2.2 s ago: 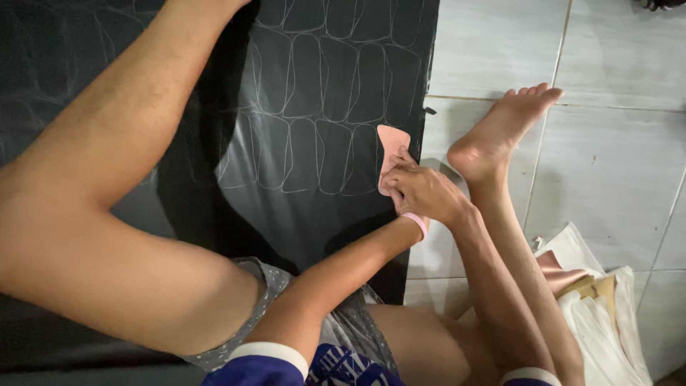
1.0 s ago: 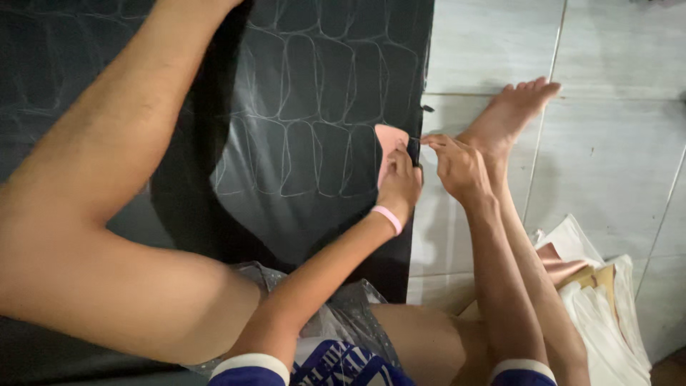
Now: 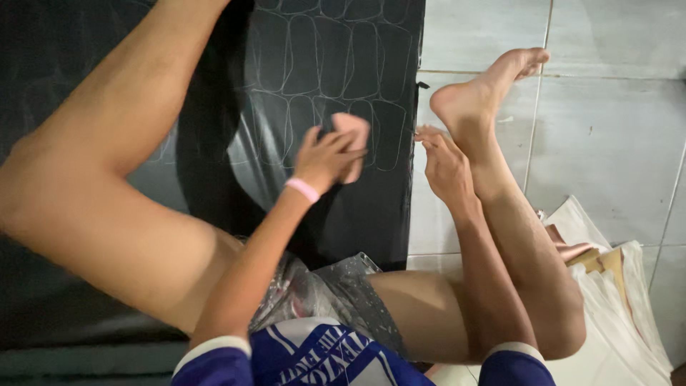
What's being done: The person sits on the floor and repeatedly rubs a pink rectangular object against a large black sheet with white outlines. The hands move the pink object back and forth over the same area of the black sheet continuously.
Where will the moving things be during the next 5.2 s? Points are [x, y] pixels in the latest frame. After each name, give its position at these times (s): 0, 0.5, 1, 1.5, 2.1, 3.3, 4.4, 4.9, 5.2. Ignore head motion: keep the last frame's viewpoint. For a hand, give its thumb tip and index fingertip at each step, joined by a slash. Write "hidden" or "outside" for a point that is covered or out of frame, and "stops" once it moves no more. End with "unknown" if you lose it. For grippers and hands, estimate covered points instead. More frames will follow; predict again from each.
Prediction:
pink pattern template: [353, 145] [207, 171] [232, 179] [251, 185] [260, 154] [193, 147] [187, 144] [202, 154] [213, 152]
thin marking pen: [420, 135] hidden hidden hidden hidden hidden hidden hidden [178, 173]
left hand: [343, 163]/[366, 153] outside outside outside outside [164, 155]/[175, 138] [174, 170]/[179, 144] [206, 185]/[217, 159] [236, 189]/[240, 164]
right hand: [428, 144]/[421, 141] [304, 182]/[302, 150] [244, 209]/[262, 178] [264, 214]/[287, 175] [247, 131]/[267, 129] [196, 187]/[212, 143] [191, 186]/[208, 141] [244, 127]/[235, 123] [182, 180]/[177, 175]

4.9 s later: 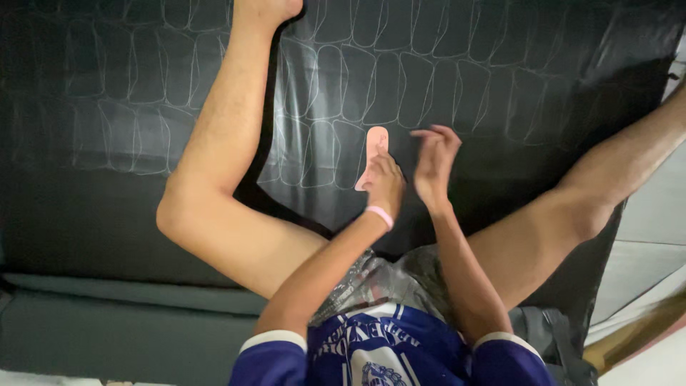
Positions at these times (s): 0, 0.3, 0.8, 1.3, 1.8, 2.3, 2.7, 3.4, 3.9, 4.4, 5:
pink pattern template: [375, 157] [379, 152] [381, 155] [381, 155] [378, 152] [381, 153] [384, 163] [404, 158] [403, 156] [403, 156] [398, 154]
thin marking pen: hidden [367, 180] [382, 181] [395, 182] [370, 190] [397, 128] hidden hidden hidden hidden hidden
left hand: [371, 182]/[381, 157] [391, 183]/[398, 161] [369, 182]/[385, 161] [371, 166]/[377, 160] [363, 170]/[381, 148] [367, 165]/[384, 146] [382, 153]/[379, 130] [387, 177]/[390, 154] [389, 174]/[394, 153] [392, 176]/[394, 152] [418, 178]/[418, 155]
right hand: [427, 138]/[417, 133] [371, 187]/[365, 182] [389, 153]/[390, 149] [407, 191]/[395, 179] [383, 200]/[372, 192] [408, 133]/[398, 128] [456, 167]/[448, 165] [406, 190]/[422, 151] [407, 188]/[421, 148] [407, 187]/[420, 149] [406, 171]/[406, 166]

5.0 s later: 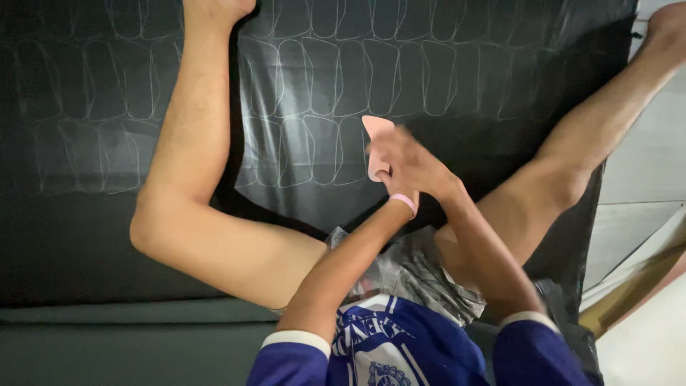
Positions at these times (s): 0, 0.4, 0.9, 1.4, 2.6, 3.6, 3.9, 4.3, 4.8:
pink pattern template: [377, 148] [382, 147] [382, 147] [384, 148] [419, 145] [397, 157] [396, 156] [394, 158] [393, 149]
thin marking pen: hidden hidden [401, 125] [392, 188] hidden hidden hidden hidden [379, 181]
left hand: [400, 171]/[398, 147] [381, 172]/[393, 149] [397, 165]/[394, 154] [379, 165]/[385, 159] [409, 193]/[413, 184] [381, 178]/[384, 155] [381, 178]/[385, 154] [385, 167]/[387, 145] [417, 186]/[408, 167]
right hand: [386, 165]/[385, 160] [386, 159]/[384, 150] [416, 133]/[400, 123] [407, 193]/[392, 184] [465, 150]/[459, 150] [406, 185]/[411, 151] [405, 183]/[411, 149] [411, 161]/[423, 137] [390, 188]/[380, 186]

